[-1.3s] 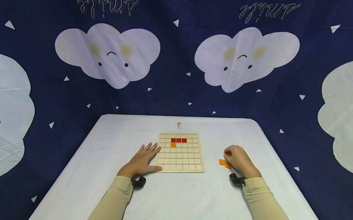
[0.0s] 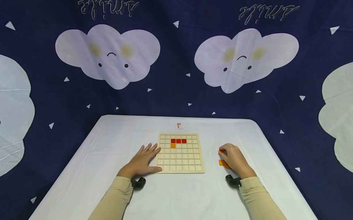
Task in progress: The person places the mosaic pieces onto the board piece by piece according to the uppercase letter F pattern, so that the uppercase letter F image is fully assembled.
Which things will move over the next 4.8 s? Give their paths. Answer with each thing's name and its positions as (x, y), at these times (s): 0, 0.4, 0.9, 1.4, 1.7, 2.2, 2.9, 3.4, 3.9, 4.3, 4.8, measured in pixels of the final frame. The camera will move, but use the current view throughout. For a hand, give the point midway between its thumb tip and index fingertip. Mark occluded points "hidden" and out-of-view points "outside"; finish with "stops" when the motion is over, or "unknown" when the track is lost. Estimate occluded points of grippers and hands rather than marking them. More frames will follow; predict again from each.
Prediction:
orange square mosaic tile: (221, 152) (217, 151) (210, 149) (200, 148) (192, 149) (182, 151) (173, 151) stops
right hand: (220, 152) (216, 150) (208, 149) (199, 149) (191, 149) (181, 151) (172, 150) (171, 151) (171, 150) (172, 150) (187, 147)

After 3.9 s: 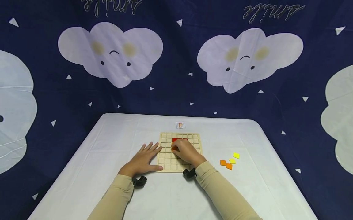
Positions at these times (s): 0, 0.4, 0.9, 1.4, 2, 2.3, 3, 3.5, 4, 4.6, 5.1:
orange square mosaic tile: (223, 163) (223, 163) (223, 163) (223, 163) (223, 162) (223, 162) (220, 161) (215, 156) (201, 153) (184, 155) (177, 156)
right hand: (172, 149) (173, 149) (188, 147) (217, 150) (223, 162) (225, 163) (221, 160) (216, 156) (201, 152) (185, 155) (177, 156)

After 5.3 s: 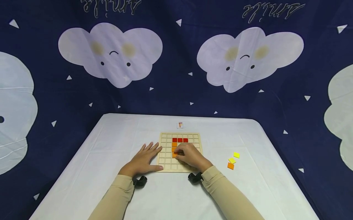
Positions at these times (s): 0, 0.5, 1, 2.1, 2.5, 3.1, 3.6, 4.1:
right hand: (175, 155) (174, 155) (175, 155) (205, 154) (221, 156) (232, 168) stops

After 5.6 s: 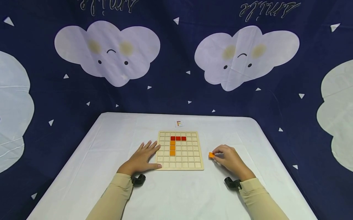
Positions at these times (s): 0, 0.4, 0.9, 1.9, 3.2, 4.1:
orange square mosaic tile: (212, 155) (199, 153) (188, 152) (173, 158) stops
right hand: (213, 156) (201, 153) (190, 153) (175, 159) (181, 158) (225, 155)

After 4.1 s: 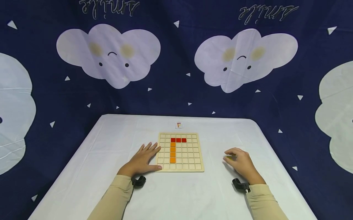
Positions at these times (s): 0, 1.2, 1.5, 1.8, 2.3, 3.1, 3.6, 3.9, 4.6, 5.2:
yellow square mosaic tile: (229, 158) (229, 158) (229, 158) (229, 159) (228, 158) (220, 154) (211, 150) (205, 147) (189, 145) (180, 148)
right hand: (225, 157) (234, 161) (232, 159) (232, 159) (231, 158) (222, 154) (212, 150) (206, 147) (190, 146) (181, 149)

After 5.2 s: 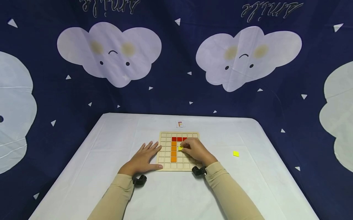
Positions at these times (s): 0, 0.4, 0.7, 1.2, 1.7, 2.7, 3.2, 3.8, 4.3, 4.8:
yellow square mosaic tile: (236, 153) (236, 153) (236, 153) (236, 153) (236, 153) (235, 154) (235, 154) (232, 153) (224, 152) (210, 150)
right hand: (182, 149) (180, 149) (180, 149) (190, 147) (209, 147) (238, 154) (238, 155) (234, 154) (227, 152) (212, 150)

